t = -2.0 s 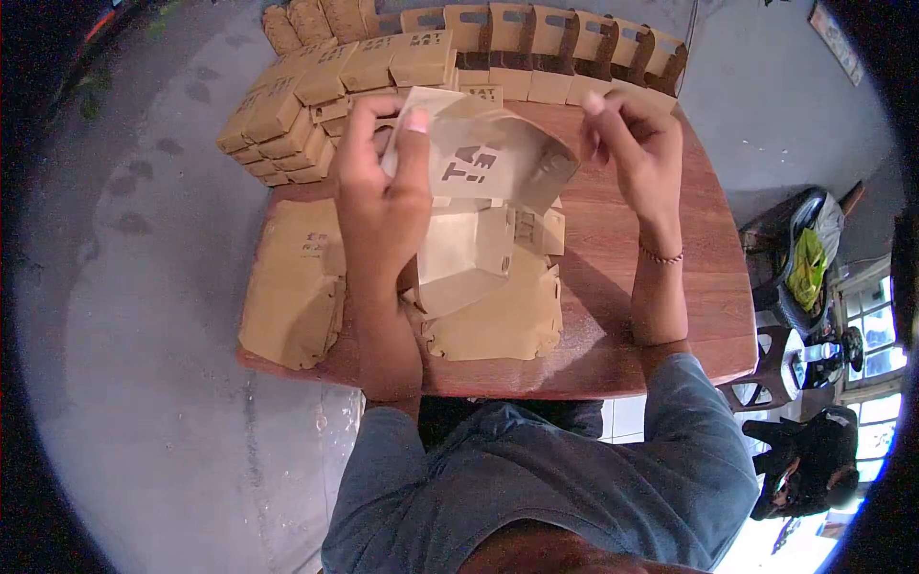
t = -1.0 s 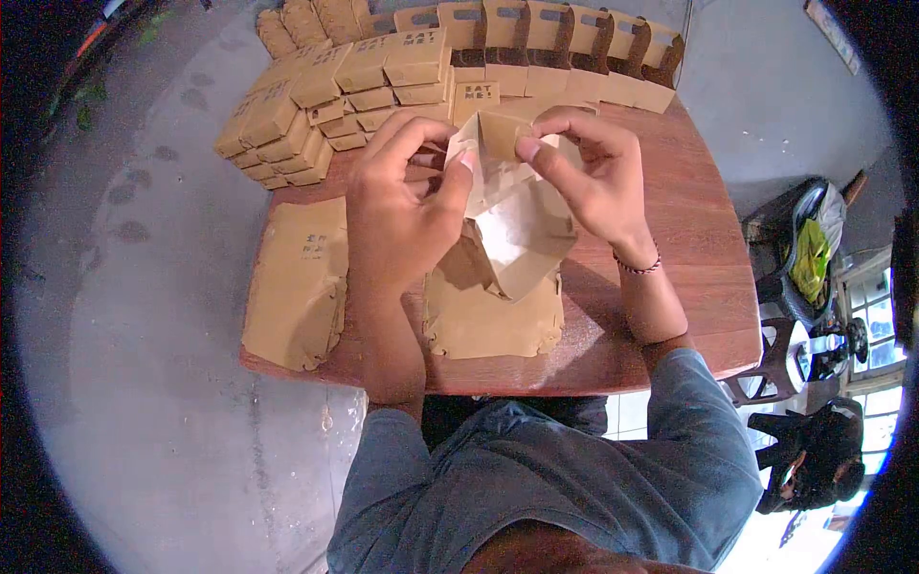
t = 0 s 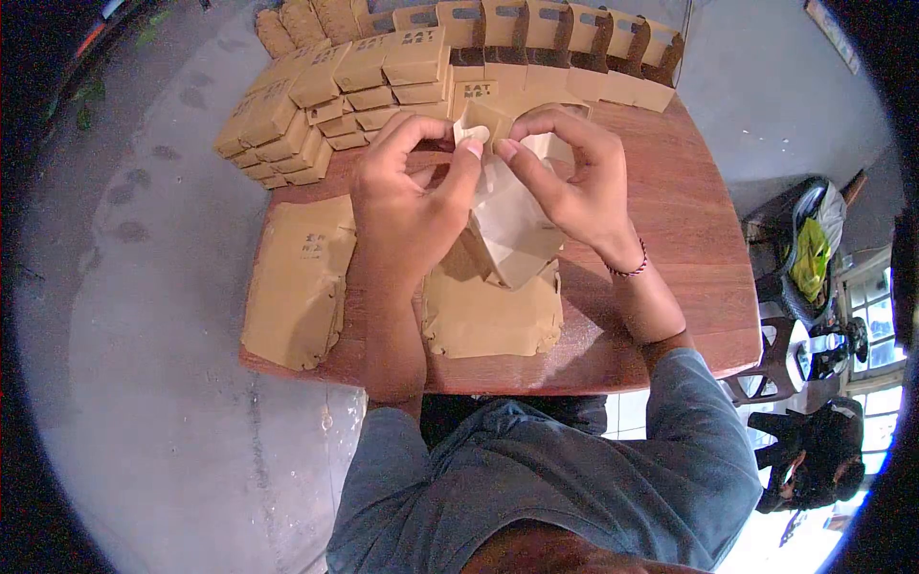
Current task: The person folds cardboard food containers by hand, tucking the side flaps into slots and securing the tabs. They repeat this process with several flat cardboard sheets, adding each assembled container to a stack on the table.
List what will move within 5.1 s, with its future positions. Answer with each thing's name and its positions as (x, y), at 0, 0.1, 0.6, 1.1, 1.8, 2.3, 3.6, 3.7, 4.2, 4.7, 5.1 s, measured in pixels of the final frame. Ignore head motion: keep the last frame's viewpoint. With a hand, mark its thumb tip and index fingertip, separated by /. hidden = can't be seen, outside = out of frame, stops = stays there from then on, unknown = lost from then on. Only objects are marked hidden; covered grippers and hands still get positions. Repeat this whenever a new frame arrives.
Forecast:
brown cardboard EAT ME food container: (510, 194) (509, 189) (519, 180) (521, 181) (510, 181) (517, 149) (498, 191) (498, 191) (463, 185) (491, 195) (523, 150)
left hand: (472, 141)/(460, 140) (474, 142)/(463, 142) (484, 142)/(471, 144) (481, 144)/(468, 145) (479, 154)/(464, 153) (466, 145)/(454, 141) (479, 143)/(457, 99) (479, 147)/(459, 101) (398, 129)/(375, 94) (374, 146)/(354, 73) (453, 307)/(404, 90)
right hand: (506, 151)/(514, 141) (507, 152)/(514, 141) (509, 152)/(517, 144) (509, 151)/(516, 145) (509, 156)/(516, 150) (502, 157)/(509, 148) (495, 148)/(476, 151) (491, 149)/(472, 149) (560, 169)/(555, 116) (564, 128)/(547, 83) (642, 65)/(627, 38)

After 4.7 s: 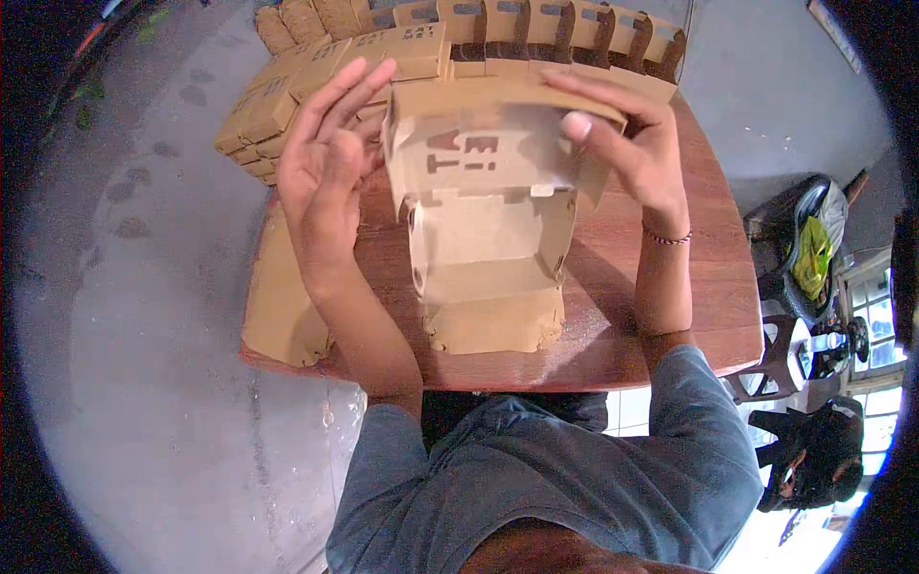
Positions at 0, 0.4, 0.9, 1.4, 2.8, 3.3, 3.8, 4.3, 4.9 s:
brown cardboard EAT ME food container: (491, 189) (523, 145) (483, 123) (457, 139) (468, 160) (411, 171) (415, 201) (512, 90) (472, 85)
left hand: (372, 140)/(353, 68) (452, 304)/(402, 84) (403, 207)/(354, 84) (372, 145)/(336, 95) (459, 136)/(417, 84) (394, 179)/(357, 161) (390, 240)/(362, 196) (361, 266)/(341, 169) (379, 223)/(360, 148)
right hand: (565, 122)/(548, 76) (644, 59)/(628, 33) (564, 148)/(595, 69) (529, 220)/(538, 116) (523, 173)/(517, 79) (518, 95)/(448, 115) (473, 173)/(420, 177) (527, 92)/(525, 95) (485, 87)/(508, 81)

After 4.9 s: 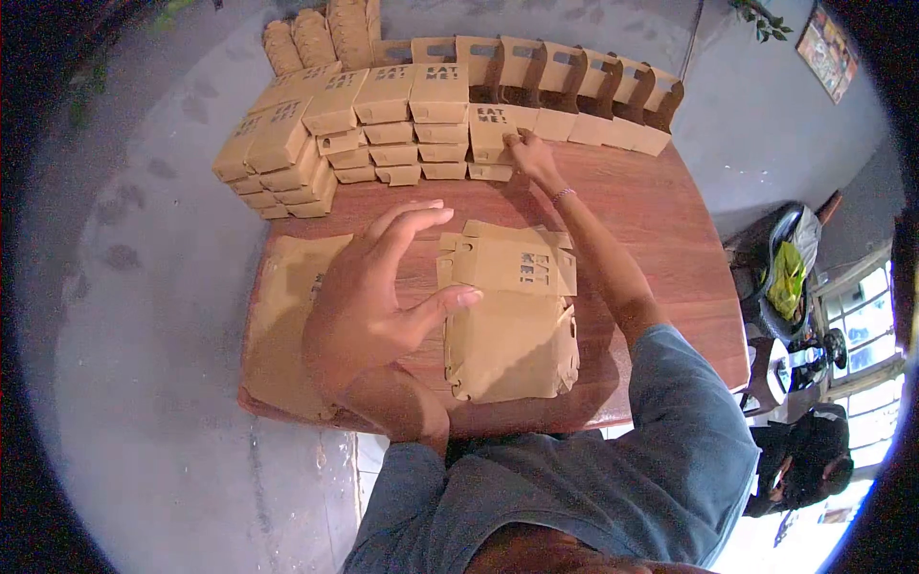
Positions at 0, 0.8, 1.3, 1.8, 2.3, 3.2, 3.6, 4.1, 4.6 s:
brown cardboard EAT ME container sheet: (510, 306) (510, 306) (510, 306) (510, 312) (513, 312) (578, 167) (561, 180) (575, 236) (579, 227)
left hand: (460, 295)/(443, 214) (477, 310)/(444, 225) (487, 309)/(449, 237) (487, 310)/(449, 241) (490, 315)/(452, 243) (623, 268)/(638, 261) (604, 248)/(594, 237) (591, 243)/(587, 234) (597, 264)/(590, 258)
right hand: (504, 136)/(522, 129) (533, 191)/(540, 168) (515, 403)/(496, 350) (527, 397)/(504, 346) (565, 350)/(550, 324) (712, 188)/(704, 147) (633, 252)/(641, 182) (627, 262)/(624, 244) (634, 285)/(633, 266)

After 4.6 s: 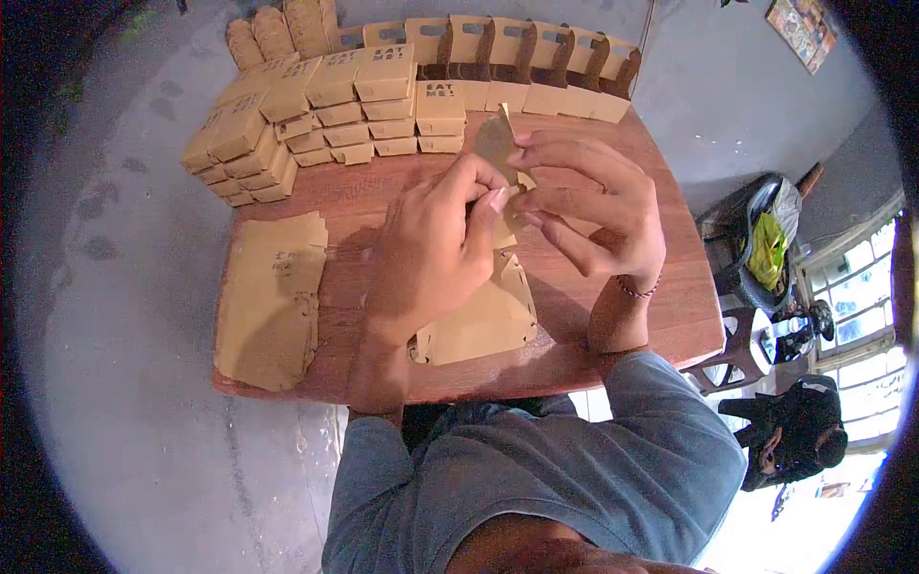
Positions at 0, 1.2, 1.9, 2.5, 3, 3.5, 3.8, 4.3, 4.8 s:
brown cardboard EAT ME container sheet: (500, 175) (512, 209) (530, 117) (521, 98) (523, 122) (516, 160) (511, 181) (496, 186) (485, 188)
left hand: (498, 198)/(492, 193) (544, 241)/(546, 229) (538, 206)/(514, 149) (505, 146)/(486, 105) (458, 129)/(454, 120) (450, 135)/(450, 126) (452, 150)/(457, 138) (436, 176)/(452, 162) (457, 172)/(451, 141)
right hand: (541, 216)/(534, 195) (554, 271)/(555, 229) (551, 169)/(580, 177) (502, 213)/(532, 198) (505, 210)/(528, 206) (495, 165)/(499, 159) (502, 165)/(497, 162) (484, 174)/(477, 170) (470, 138)/(472, 149)

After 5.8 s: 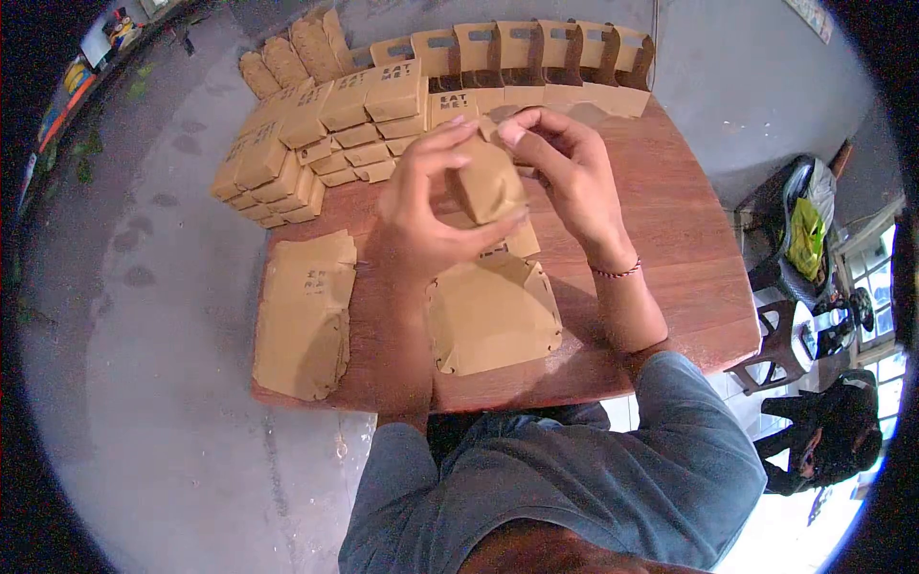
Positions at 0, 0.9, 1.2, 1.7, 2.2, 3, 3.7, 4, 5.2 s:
brown cardboard EAT ME container sheet: (491, 169) (380, 168) (401, 165) (506, 222) (509, 218) (508, 229) (515, 235) (512, 233) (490, 218)
left hand: (514, 203)/(470, 158) (252, 179)/(294, 138) (279, 168)/(319, 133) (418, 129)/(461, 119) (449, 153)/(440, 123) (435, 190)/(444, 179) (434, 201)/(443, 193) (432, 195)/(443, 185) (441, 175)/(416, 164)
right hand: (506, 131)/(498, 141) (461, 260)/(435, 231) (437, 262)/(419, 230) (476, 173)/(476, 168) (481, 150)/(483, 146) (479, 169)/(468, 178) (478, 175)/(470, 182) (476, 171)/(467, 182) (475, 187)/(476, 175)

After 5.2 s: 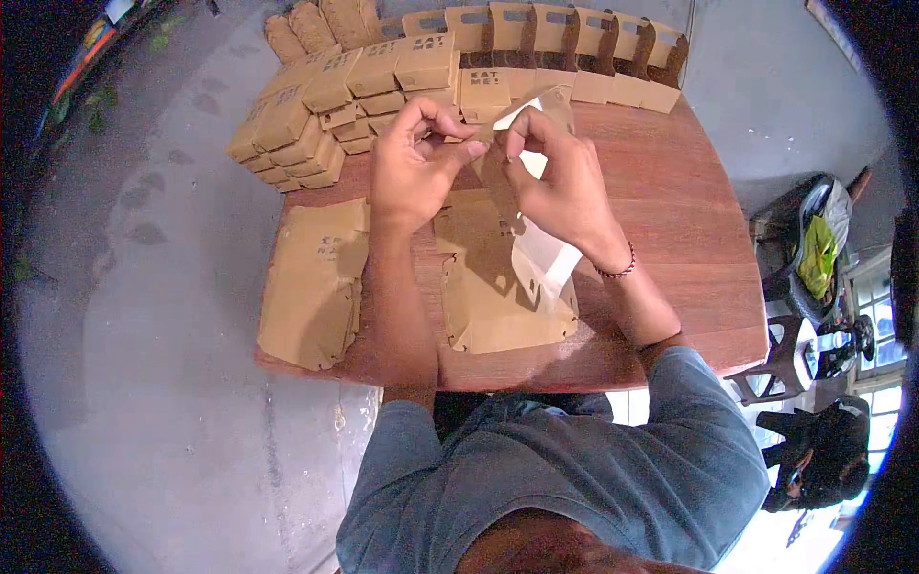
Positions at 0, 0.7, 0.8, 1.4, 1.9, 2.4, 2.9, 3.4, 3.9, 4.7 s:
brown cardboard EAT ME container sheet: (526, 194) (513, 195) (513, 195) (496, 207) (525, 172) (518, 166) (527, 190) (513, 170) (524, 169) (515, 184)
left hand: (477, 145)/(454, 131) (491, 141)/(454, 136) (487, 140)/(440, 139) (452, 127)/(434, 108) (489, 172)/(501, 147) (473, 158)/(472, 142) (482, 162)/(478, 155) (483, 160)/(468, 147) (497, 154)/(486, 141) (493, 178)/(459, 106)
right hand: (513, 160)/(515, 148) (511, 166)/(513, 153) (503, 159)/(511, 144) (503, 160)/(503, 162) (524, 134)/(527, 132) (503, 156)/(510, 148) (519, 143)/(499, 126) (506, 150)/(513, 143) (516, 155)/(524, 148) (506, 183)/(511, 173)

